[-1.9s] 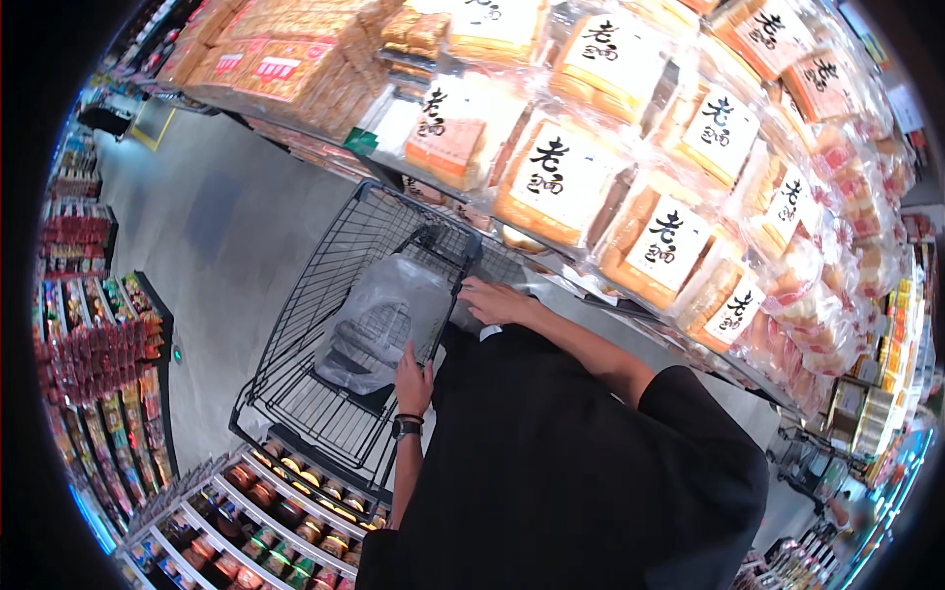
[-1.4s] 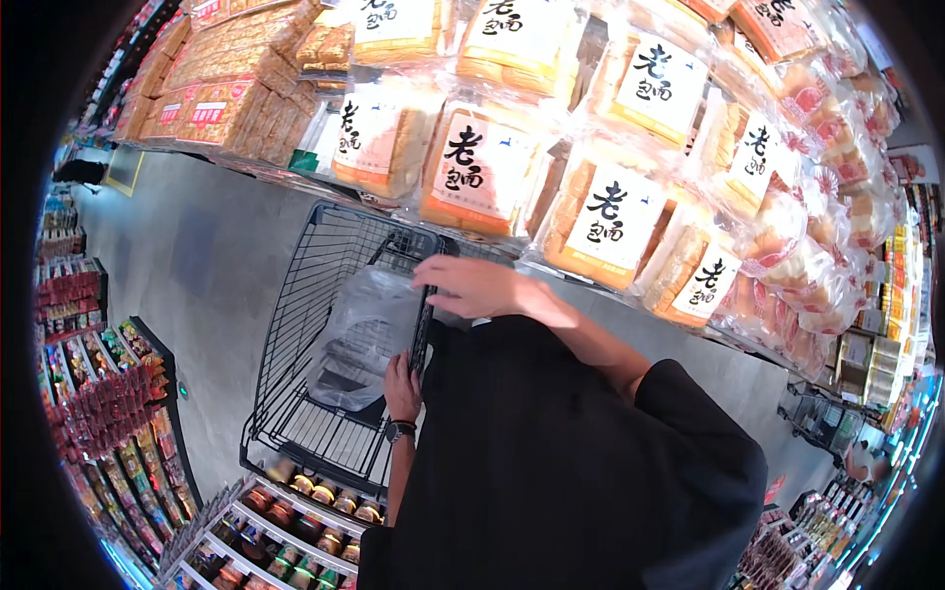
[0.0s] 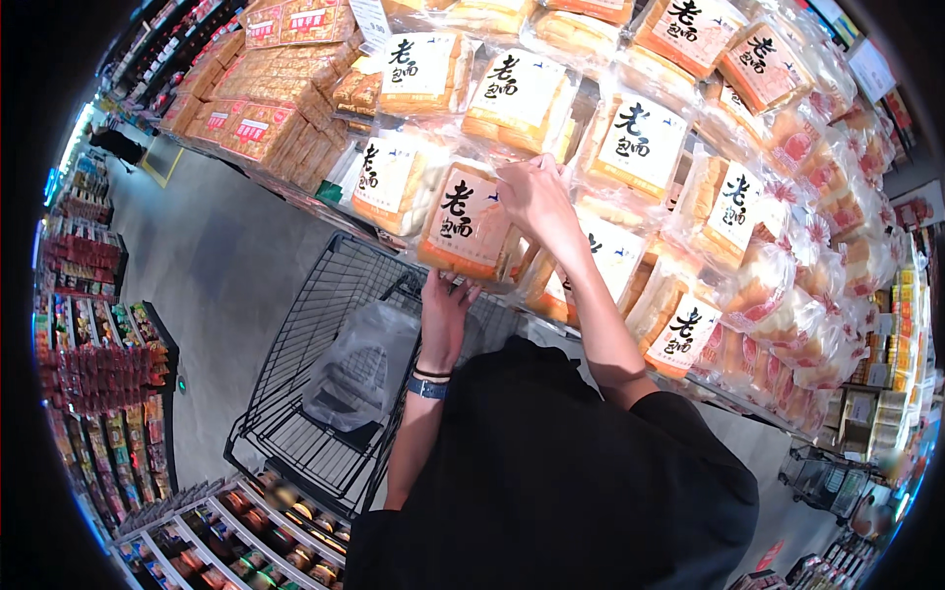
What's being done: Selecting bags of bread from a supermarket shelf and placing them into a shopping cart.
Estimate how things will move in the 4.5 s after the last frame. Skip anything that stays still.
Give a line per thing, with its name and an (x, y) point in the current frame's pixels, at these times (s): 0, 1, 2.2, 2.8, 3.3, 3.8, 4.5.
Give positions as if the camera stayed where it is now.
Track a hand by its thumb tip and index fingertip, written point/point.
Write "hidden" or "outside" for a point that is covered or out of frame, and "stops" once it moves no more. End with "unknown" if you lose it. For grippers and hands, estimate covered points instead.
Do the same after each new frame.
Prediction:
bag of bread with orange and white label: (470, 221) (411, 278) (307, 384) (338, 374) (330, 367) (337, 359) (337, 363)
translucent plastic shopping bag: (359, 367) (359, 367) (350, 381) (347, 375) (337, 371) stops
left hand: (431, 272)/(450, 257) (377, 317)/(398, 287) (412, 343)/(396, 335) (402, 344)/(392, 336) (382, 360)/(375, 355) (340, 353)/(332, 356) (370, 386)/(369, 390)
right hand: (505, 187)/(512, 192) (442, 303)/(439, 285) (316, 372)/(313, 372) (343, 370)/(342, 370) (332, 357)/(315, 352) (369, 328)/(350, 315) (390, 361)/(388, 356)

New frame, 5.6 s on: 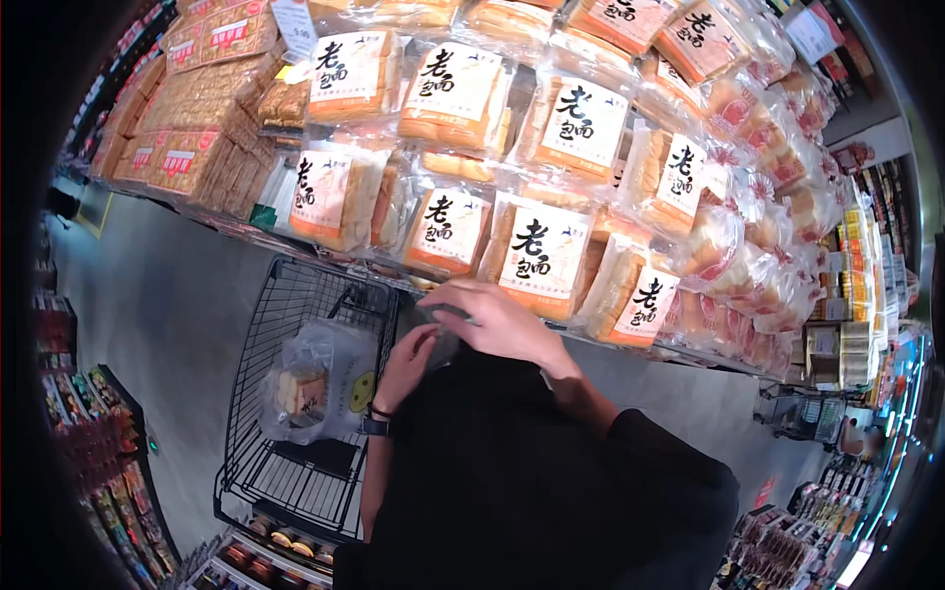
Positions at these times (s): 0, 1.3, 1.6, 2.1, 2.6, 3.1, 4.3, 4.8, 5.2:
bag of bread with orange and white label: (539, 255) (530, 256) (525, 257) (518, 266) (495, 278) (443, 307) (279, 410) (323, 409) (335, 414)
left hand: (430, 337)/(435, 326) (471, 311)/(489, 300) (472, 308)/(490, 297) (458, 308)/(480, 298) (427, 313)/(455, 298) (383, 339)/(408, 319) (330, 415)/(332, 405) (329, 440)/(337, 428) (333, 441)/(340, 430)
right hand: (443, 315)/(429, 302) (569, 193)/(570, 185) (570, 188)/(571, 181) (572, 190)/(569, 185) (529, 184)/(537, 184) (464, 256)/(462, 233) (273, 396)/(273, 395) (323, 410)/(324, 406) (339, 415)/(332, 409)

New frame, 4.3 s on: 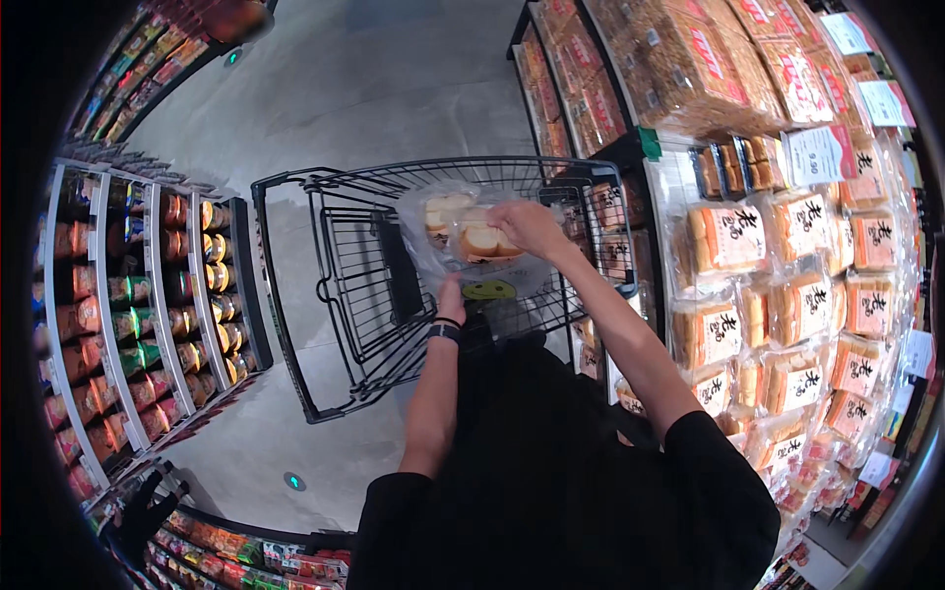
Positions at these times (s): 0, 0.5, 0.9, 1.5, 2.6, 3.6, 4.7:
bag of bread with orange and white label: (487, 236) (458, 262) (452, 273) (455, 262) stops
bag of bread with orange and white label: (709, 389) (709, 389) (709, 389) (709, 389) (709, 389) (697, 456) (711, 405)
left hand: (456, 271)/(460, 266) (439, 288)/(445, 285) (438, 291)/(443, 288) (451, 288)/(448, 284) (651, 334)/(659, 345) (674, 446)/(666, 447) (687, 367)/(697, 371)
right hand: (497, 221)/(492, 219) (455, 261)/(456, 258) (452, 277)/(451, 266) (494, 283)/(489, 258) (699, 378)/(704, 364) (748, 467)/(754, 466) (787, 442)/(788, 444)

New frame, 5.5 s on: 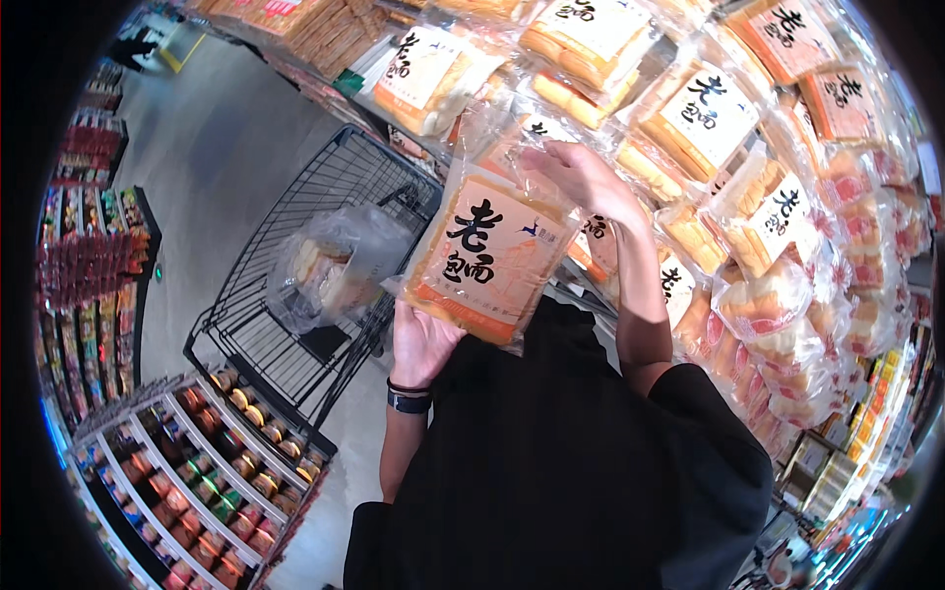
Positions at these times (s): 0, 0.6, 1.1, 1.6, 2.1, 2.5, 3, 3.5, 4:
bag of bread with orange and white label: (484, 254) (425, 273) (353, 188) (359, 160) (297, 240) (305, 229) (334, 239) (338, 230) (351, 225)
translucent plastic shopping bag: (340, 268) (340, 268) (323, 266) (370, 252) (344, 277) (343, 263) (344, 262) (333, 254) (339, 251)
left hand: (401, 282)/(447, 263) (358, 301)/(380, 276) (340, 250)/(347, 240) (392, 196)/(392, 195) (401, 202)/(398, 198) (385, 188)/(377, 183) (392, 188)/(381, 190) (385, 229)/(392, 233) (384, 256)/(387, 259)
right hand: (524, 153)/(540, 179) (445, 204)/(458, 211) (353, 155)/(368, 157) (340, 126)/(353, 134) (284, 206)/(287, 203) (291, 217)/(292, 212) (325, 231)/(321, 230) (329, 219)/(317, 215) (358, 241)/(353, 231)

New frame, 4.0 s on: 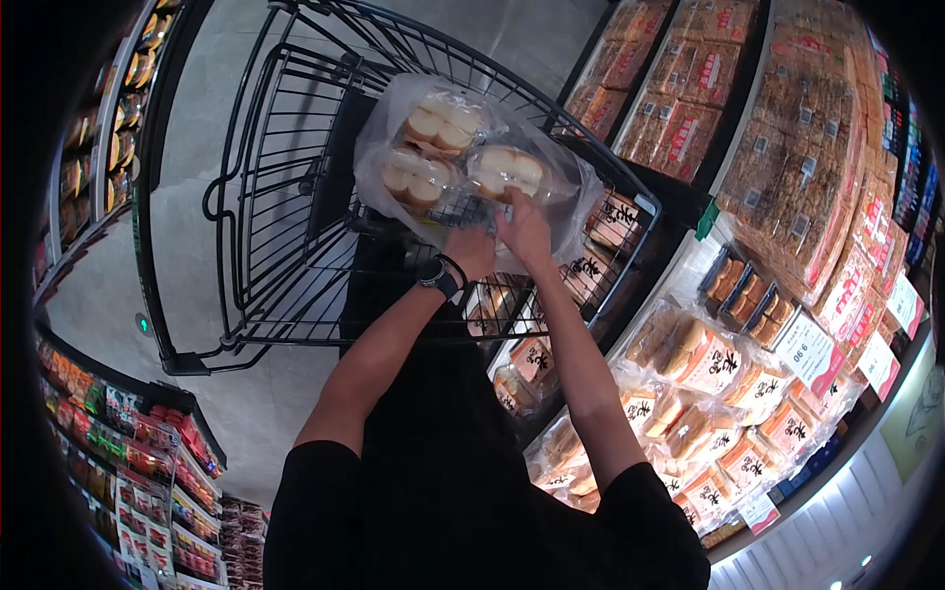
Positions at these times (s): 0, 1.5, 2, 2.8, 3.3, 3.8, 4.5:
bag of bread with orange and white label: (506, 173) (495, 158) stops
bag of bread with orange and white label: (706, 428) (706, 428) (706, 428) (607, 477) (606, 495) (610, 529) (611, 447)
translucent plastic shopping bag: (472, 174) (443, 153) stops
left hand: (490, 254)/(481, 250) (517, 347)/(524, 335) (553, 405)/(557, 397) (553, 431)/(552, 427) (553, 426)/(553, 421) (581, 456)/(578, 452) (607, 436)/(614, 430)
right hand: (501, 214)/(508, 195) (576, 389)/(575, 375) (646, 500)/(652, 495) (645, 500)/(646, 498) (641, 519)/(640, 518) (630, 552)/(629, 551) (663, 557)/(665, 557)

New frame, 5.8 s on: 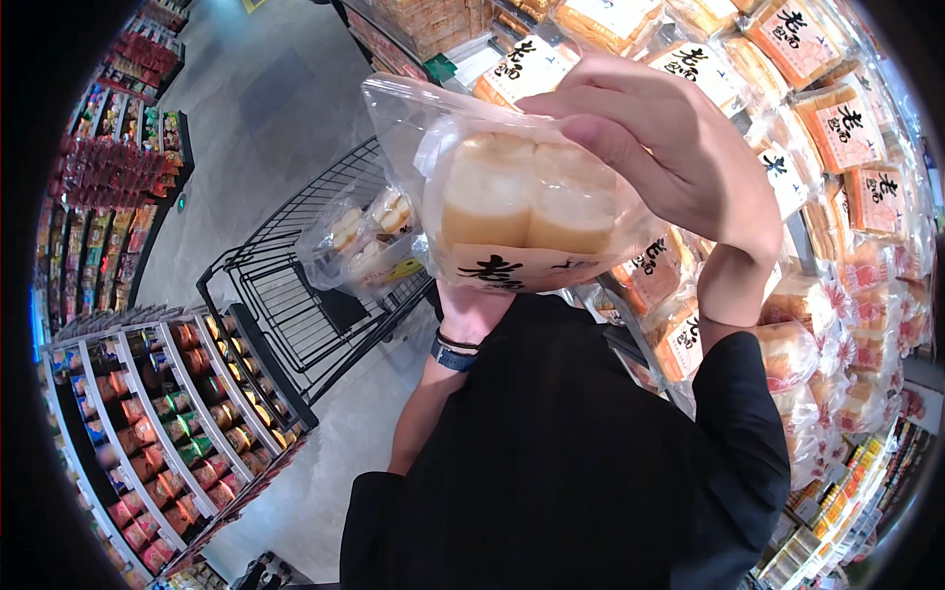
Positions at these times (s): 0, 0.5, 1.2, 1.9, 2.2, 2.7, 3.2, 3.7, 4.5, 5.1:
bag of bread with orange and white label: (524, 204) (512, 214) (492, 211) (384, 196) (370, 190) (344, 160) (335, 216) (379, 225) (398, 233) (405, 236)
translucent plastic shopping bag: (360, 239) (360, 239) (360, 239) (360, 239) (360, 239) (378, 229) (386, 228) stops
left hand: (440, 242)/(486, 215) (459, 252)/(504, 221) (424, 253)/(472, 212) (366, 250)/(405, 211) (358, 234)/(394, 200) (423, 245)/(421, 242) (437, 256)/(431, 247) (439, 261)/(435, 247) (457, 254)/(460, 239) (435, 267)/(440, 255)
right hand: (576, 134)/(546, 104) (519, 136)/(534, 114) (532, 161)/(486, 120) (331, 155)/(317, 136) (331, 149)/(332, 135) (394, 84)/(394, 81) (361, 176)/(357, 176) (386, 219)/(389, 215) (409, 231)/(408, 226) (417, 234)/(409, 224)

